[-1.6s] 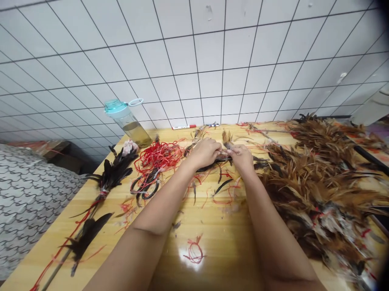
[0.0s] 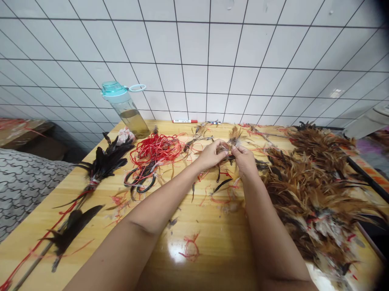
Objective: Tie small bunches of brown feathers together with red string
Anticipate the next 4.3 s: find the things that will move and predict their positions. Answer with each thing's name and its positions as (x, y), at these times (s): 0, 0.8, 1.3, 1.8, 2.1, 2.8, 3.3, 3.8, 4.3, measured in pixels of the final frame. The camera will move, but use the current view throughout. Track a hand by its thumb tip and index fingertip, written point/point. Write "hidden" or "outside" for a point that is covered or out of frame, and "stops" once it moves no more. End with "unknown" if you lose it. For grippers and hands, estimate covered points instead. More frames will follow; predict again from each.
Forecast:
small bunch of brown feathers: (234, 137) (231, 141) (235, 140) (231, 140) (226, 139) (217, 142) stops
left hand: (227, 153)/(228, 148) (219, 145)/(219, 139) (227, 154)/(226, 151) (227, 150)/(226, 149) (227, 148)/(221, 146) (222, 149)/(220, 148) (223, 147)/(220, 148) (221, 149)/(220, 147) (224, 153)/(223, 151)
right hand: (230, 145)/(228, 150) (227, 147)/(227, 152) (228, 144)/(229, 149) (223, 146)/(226, 151) (222, 148)/(225, 154) (219, 154)/(219, 156) (220, 151)/(220, 154) (221, 152)/(220, 153) (220, 154)/(221, 158)

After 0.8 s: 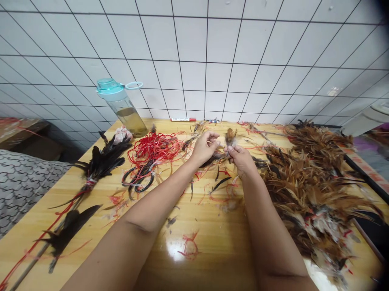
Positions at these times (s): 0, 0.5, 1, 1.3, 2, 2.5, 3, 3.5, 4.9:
small bunch of brown feathers: (230, 139) (233, 138) (229, 138) (225, 138) (215, 141) (216, 140) (215, 139) (217, 142) (238, 139)
left hand: (218, 143)/(218, 138) (225, 153)/(225, 149) (225, 148)/(225, 147) (226, 146)/(220, 145) (221, 147)/(219, 147) (222, 145)/(219, 146) (220, 148)/(218, 146) (223, 152)/(222, 150) (238, 144)/(233, 145)
right hand: (225, 145)/(225, 150) (227, 142)/(227, 147) (222, 145)/(225, 149) (220, 147)/(223, 152) (218, 153)/(218, 155) (218, 150)/(219, 153) (220, 150)/(219, 152) (219, 152)/(219, 156) unknown

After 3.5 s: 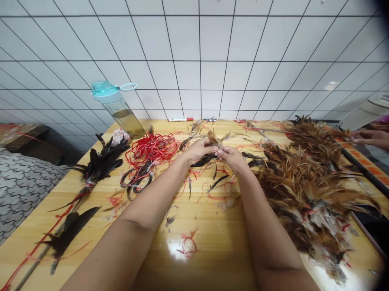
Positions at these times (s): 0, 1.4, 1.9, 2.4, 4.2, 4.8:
small bunch of brown feathers: (213, 141) (235, 137) (245, 136) (247, 136) (243, 137) (229, 137)
left hand: (219, 150)/(218, 148) (235, 142)/(230, 143) (227, 138)/(227, 138) (231, 138)/(231, 141) (235, 137)/(232, 141) (224, 140)/(223, 140)

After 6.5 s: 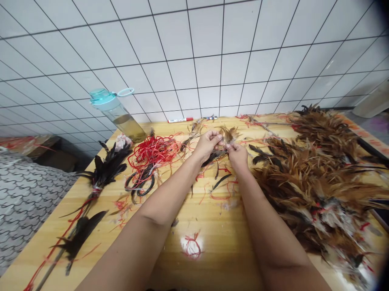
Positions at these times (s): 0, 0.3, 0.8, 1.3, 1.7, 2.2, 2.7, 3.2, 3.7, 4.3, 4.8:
left hand: (225, 134)/(220, 137) (225, 134)/(220, 138) (224, 135)/(219, 138) (209, 138)/(212, 136) (214, 142)/(215, 142) (217, 144)/(220, 146) (217, 143)/(219, 144) (218, 141)/(220, 141) (225, 143)/(225, 147) (226, 146)/(226, 147) (227, 144)/(224, 144)
right hand: (226, 145)/(224, 149) (224, 145)/(223, 150) (223, 145)/(221, 148) (229, 144)/(227, 148) (230, 144)/(229, 148) (233, 144)/(232, 149) (232, 144)/(230, 149) (226, 148)/(226, 152) (228, 144)/(228, 149) (228, 149)/(226, 151) (222, 144)/(223, 150)

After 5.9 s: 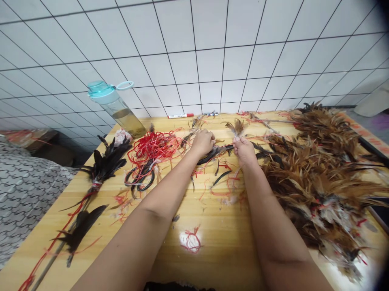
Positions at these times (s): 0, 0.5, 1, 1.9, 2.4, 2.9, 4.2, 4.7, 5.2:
small bunch of brown feathers: (237, 130) (233, 130) (231, 133) (234, 132) (231, 133) (226, 133) (232, 132) (235, 131) (241, 130)
left hand: (213, 141)/(214, 141) (213, 123)/(210, 127) unknown
right hand: (233, 136)/(234, 142) (231, 138)/(230, 144) (230, 140)/(227, 145) (233, 140)/(229, 144) (229, 140)/(225, 145) (223, 140)/(222, 146) (229, 140)/(226, 145) (231, 139)/(229, 144) (236, 137)/(234, 142)

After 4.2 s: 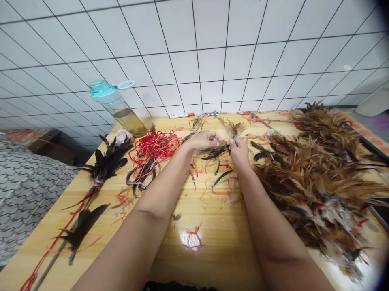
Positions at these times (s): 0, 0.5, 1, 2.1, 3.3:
small bunch of brown feathers: (233, 132) (236, 130) (242, 130) (232, 131) (230, 132)
left hand: (218, 147)/(221, 143) (218, 147)/(217, 146) (222, 147)/(228, 148) (228, 137)/(224, 136) (210, 148)/(210, 150)
right hand: (230, 139)/(227, 145) (232, 139)/(230, 144) (237, 136)/(235, 142) (228, 139)/(226, 144) (227, 140)/(224, 144)

